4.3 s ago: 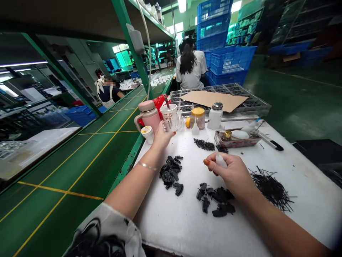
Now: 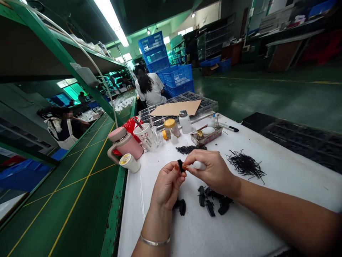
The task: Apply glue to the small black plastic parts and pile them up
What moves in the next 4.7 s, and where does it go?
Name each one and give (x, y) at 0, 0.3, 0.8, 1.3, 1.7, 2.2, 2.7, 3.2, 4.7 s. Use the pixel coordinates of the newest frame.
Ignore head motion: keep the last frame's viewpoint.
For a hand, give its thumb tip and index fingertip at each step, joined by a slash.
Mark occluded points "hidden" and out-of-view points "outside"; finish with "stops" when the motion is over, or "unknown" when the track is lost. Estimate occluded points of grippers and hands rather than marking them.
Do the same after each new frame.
white glue bottle: (199, 165) (196, 173) (192, 171) (194, 163) (196, 162) (201, 143) (203, 147) (202, 150) (202, 151)
small black plastic part: (181, 166) (182, 165) (179, 164) (180, 165) (182, 165) (172, 162) (172, 163) (175, 167) (175, 167)
left hand: (181, 164)/(182, 165) (182, 164)/(183, 167) (181, 164)/(181, 163) (182, 166)/(182, 164) (188, 169)/(188, 164) (177, 164)/(174, 163) (174, 166)/(168, 154) (175, 170)/(164, 147) (175, 170)/(165, 147)
right hand: (186, 167)/(185, 168) (188, 169)/(184, 172) (188, 169)/(185, 171) (185, 166)/(187, 168) (186, 166)/(190, 167) (193, 147)/(189, 143) (193, 152)/(200, 146) (193, 154)/(194, 151) (193, 155)/(195, 153)

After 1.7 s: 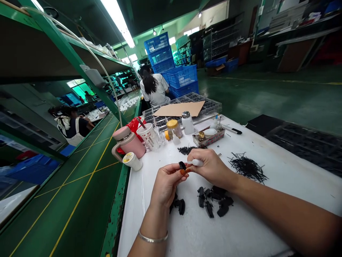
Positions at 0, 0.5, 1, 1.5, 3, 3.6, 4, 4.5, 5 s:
white glue bottle: (197, 163) (202, 145) (203, 149) (202, 151) (202, 152) (203, 151) (202, 144) (199, 159) (195, 171)
small black plastic part: (182, 166) (173, 162) (173, 163) (175, 167) (176, 167) (176, 167) (179, 166) (185, 164) (182, 162)
left hand: (188, 169)/(188, 165) (178, 164)/(174, 163) (175, 166)/(169, 154) (176, 170)/(165, 147) (175, 170)/(167, 147) (176, 169)/(166, 148) (180, 169)/(163, 146) (188, 170)/(173, 150) (186, 164)/(176, 155)
right hand: (186, 166)/(190, 168) (193, 148)/(190, 144) (193, 153)/(201, 147) (193, 155)/(195, 152) (193, 156)/(195, 154) (193, 155)/(196, 153) (194, 151)/(200, 143) (185, 165)/(188, 166) (195, 167)/(185, 166)

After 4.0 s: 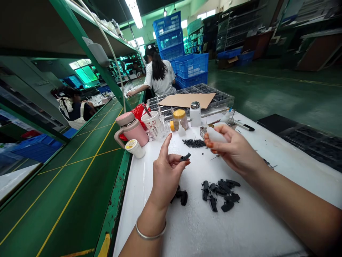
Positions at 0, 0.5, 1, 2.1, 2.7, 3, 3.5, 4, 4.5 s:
white glue bottle: (216, 136) (210, 152) (204, 164) (208, 157) (240, 124) (241, 122) (236, 127) (226, 136) (218, 148)
small black plastic part: (185, 157) (193, 156) (190, 154) (192, 163) (218, 129) (221, 126) (216, 128) (207, 142) (199, 155)
left hand: (187, 161)/(170, 135) (196, 162)/(180, 140) (195, 156)/(183, 146) (195, 168)/(180, 143) (180, 152)/(170, 140) (199, 152)/(203, 153) (200, 153)/(206, 157) (193, 149)/(189, 147) (181, 156)/(177, 157)
right hand: (206, 143)/(212, 135) (194, 156)/(196, 158) (203, 159)/(193, 158) (195, 161)/(196, 164) (220, 125)/(221, 129) (225, 120)/(224, 124) (220, 124)/(218, 130) (209, 137)/(210, 142) (199, 154)/(204, 156)

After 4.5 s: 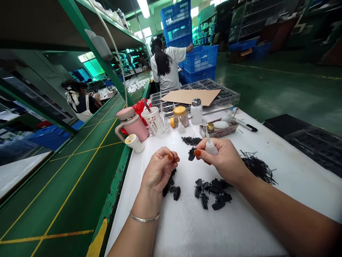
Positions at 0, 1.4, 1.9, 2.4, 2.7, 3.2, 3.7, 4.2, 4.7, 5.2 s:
white glue bottle: (211, 148) (207, 157) (206, 158) (205, 159) (206, 159) (205, 161) (205, 163) (205, 165) (200, 162) (197, 165)
small black plastic part: (192, 153) (187, 162) (187, 163) (187, 165) (186, 165) (187, 166) (187, 169) (187, 168) (194, 183) (192, 183)
left hand: (174, 153)/(171, 154) (179, 158)/(177, 157) (182, 159)/(180, 158) (183, 160)/(179, 161) (182, 160)/(177, 158) (185, 163)/(182, 165) (185, 163)/(183, 165) (186, 165)/(183, 166) (189, 176)/(186, 178) (185, 177)/(187, 183)
right hand: (191, 153)/(197, 155) (188, 161)/(194, 165) (188, 161)/(193, 166) (189, 161)/(194, 167) (188, 161)/(194, 167) (191, 164)/(196, 170) (192, 166)/(194, 170) (194, 166)/(195, 171) (196, 178)/(199, 178) (192, 180)/(196, 179)

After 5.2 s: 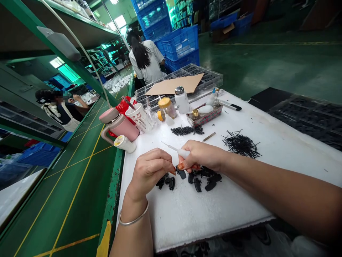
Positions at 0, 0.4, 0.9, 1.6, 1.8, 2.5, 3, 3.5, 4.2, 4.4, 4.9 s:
white glue bottle: (184, 153) (183, 153) (184, 151) (185, 148) (187, 143) (189, 142) (190, 145) (189, 151) stops
small black plastic part: (181, 172) (180, 171) (179, 169) (175, 161) (175, 157) (174, 155) (173, 158) (173, 162) stops
tiny black plastic piece: (176, 172) (174, 172) hidden hidden hidden (155, 152) (158, 157) (163, 161) stops
left hand: (173, 168)/(176, 173) (173, 168)/(175, 166) (172, 167)/(174, 165) (171, 156)/(167, 155) (166, 151)/(164, 152) (161, 150)/(156, 149) (162, 153)/(160, 155) (168, 158)/(165, 161) (173, 160)/(167, 161) (172, 160)/(167, 161) (170, 158)/(167, 160)
right hand: (181, 169)/(184, 168) (178, 168)/(183, 167) (180, 166)/(183, 165) (176, 158)/(180, 160) (173, 154)/(180, 155) (172, 153)/(180, 154) (172, 156)/(181, 158) (175, 159)/(180, 163) stops

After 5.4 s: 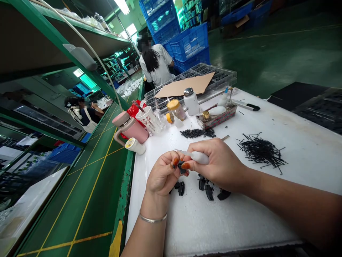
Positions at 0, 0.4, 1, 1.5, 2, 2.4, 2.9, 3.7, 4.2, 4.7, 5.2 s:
left hand: (179, 163)/(177, 164) (179, 164)/(176, 165) (177, 161)/(175, 162) (176, 161)/(172, 161) (176, 159)/(172, 159) (175, 159)/(169, 158) (176, 160)/(171, 157) (178, 162)/(174, 161) (181, 163)/(176, 164) stops

